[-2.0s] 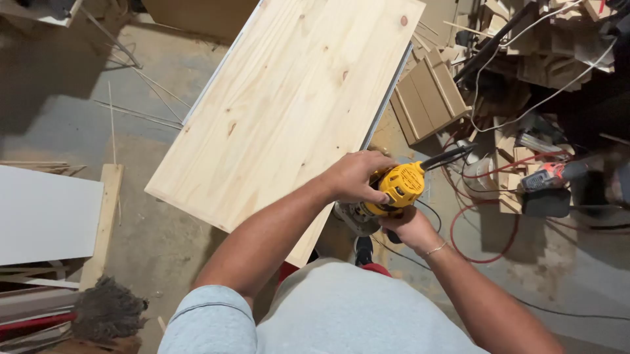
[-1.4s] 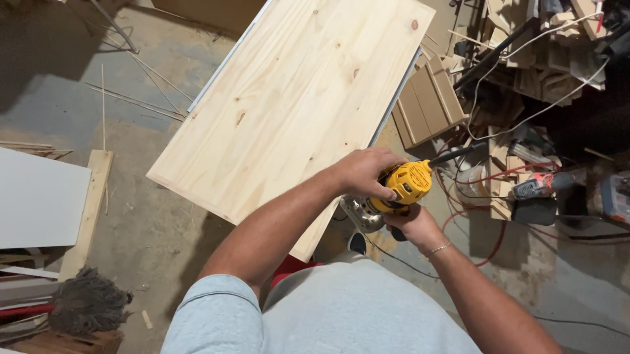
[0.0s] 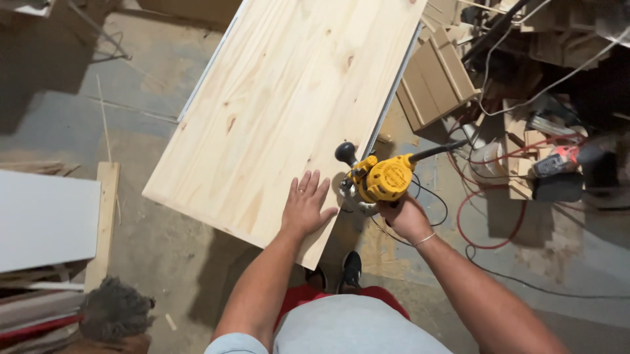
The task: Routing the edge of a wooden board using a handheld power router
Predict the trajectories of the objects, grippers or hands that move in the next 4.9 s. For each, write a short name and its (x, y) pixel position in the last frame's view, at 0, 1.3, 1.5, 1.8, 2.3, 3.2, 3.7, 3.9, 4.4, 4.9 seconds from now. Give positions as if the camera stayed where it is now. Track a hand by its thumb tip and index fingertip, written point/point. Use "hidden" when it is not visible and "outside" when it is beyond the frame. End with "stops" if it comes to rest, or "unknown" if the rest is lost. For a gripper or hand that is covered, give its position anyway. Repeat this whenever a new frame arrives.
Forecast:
yellow DeWalt plunge router: (379, 181) outside outside outside outside outside (435, 3) outside outside outside
left hand: (339, 212)/(329, 181) (370, 98)/(347, 78) (371, 78)/(346, 60) (372, 78)/(348, 59) (395, 50)/(376, 30) (415, 11)/outside (416, 17)/outside (420, 7)/outside (410, 10)/outside (409, 8)/outside
right hand: (375, 206)/(381, 207) (454, 6)/(461, 3) (453, 0)/outside outside/(454, 0) (447, 6)/(457, 10) (453, 12)/(456, 9) (452, 8)/(453, 2) (452, 8)/outside (437, 1)/outside (438, 4)/outside

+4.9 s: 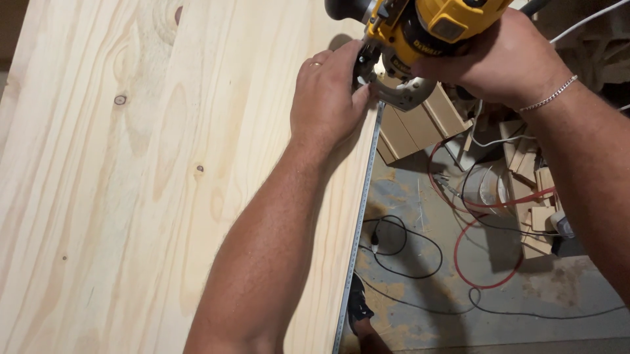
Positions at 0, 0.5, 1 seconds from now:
yellow DeWalt plunge router: (425, 35) (419, 41) (413, 43)
left hand: (366, 85)/(368, 49) (370, 85)/(364, 42) (370, 84)/(360, 32)
right hand: (423, 75)/(440, 26) (417, 64)/(430, 23) (417, 63)/(434, 21)

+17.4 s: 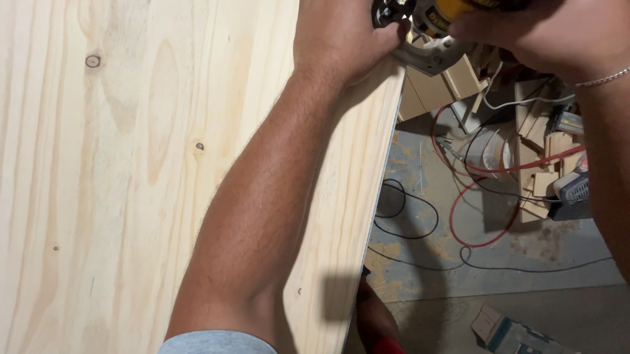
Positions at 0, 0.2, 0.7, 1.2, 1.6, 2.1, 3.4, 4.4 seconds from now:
yellow DeWalt plunge router: (443, 18) (451, 12) outside outside (455, 0) (452, 12) (420, 48) (408, 75)
left hand: (395, 31)/(380, 19) (398, 29)/outside (408, 22)/outside (412, 26)/(394, 3) (401, 31)/(389, 10) (401, 40)/(388, 21) (378, 49)/(358, 21) (374, 66)/(350, 65)
right hand: (456, 27)/(478, 10) (461, 28)/outside (294, 244)/(301, 195) (290, 236)/(293, 177) (288, 234)/(291, 177) (284, 235)/(288, 178) (292, 237)/(286, 185) (298, 225)/(287, 181)

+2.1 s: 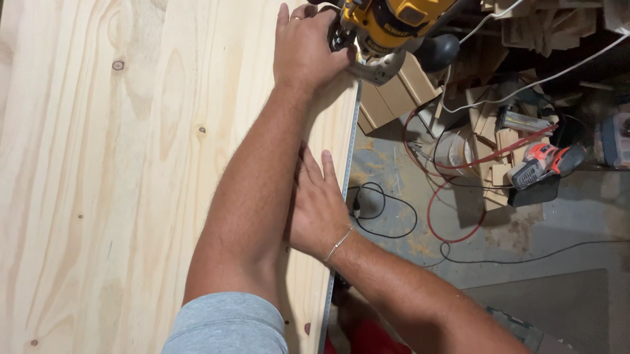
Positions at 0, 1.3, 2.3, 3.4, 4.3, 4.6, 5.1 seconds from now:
yellow DeWalt plunge router: (390, 26) (373, 55) (366, 75) (366, 75) (361, 79) (361, 85) (361, 91)
left hand: (356, 47)/(346, 34) (341, 57)/(325, 35) (339, 69)/(320, 69) (335, 83)/(328, 63) (334, 96)/(325, 78) (334, 101)/(326, 84) (333, 109)/(324, 91)
right hand: (275, 202)/(275, 154) (281, 209)/(274, 166) (286, 196)/(275, 161) (305, 208)/(303, 173) (293, 230)/(307, 180) (297, 234)/(310, 185) (301, 235)/(316, 188)

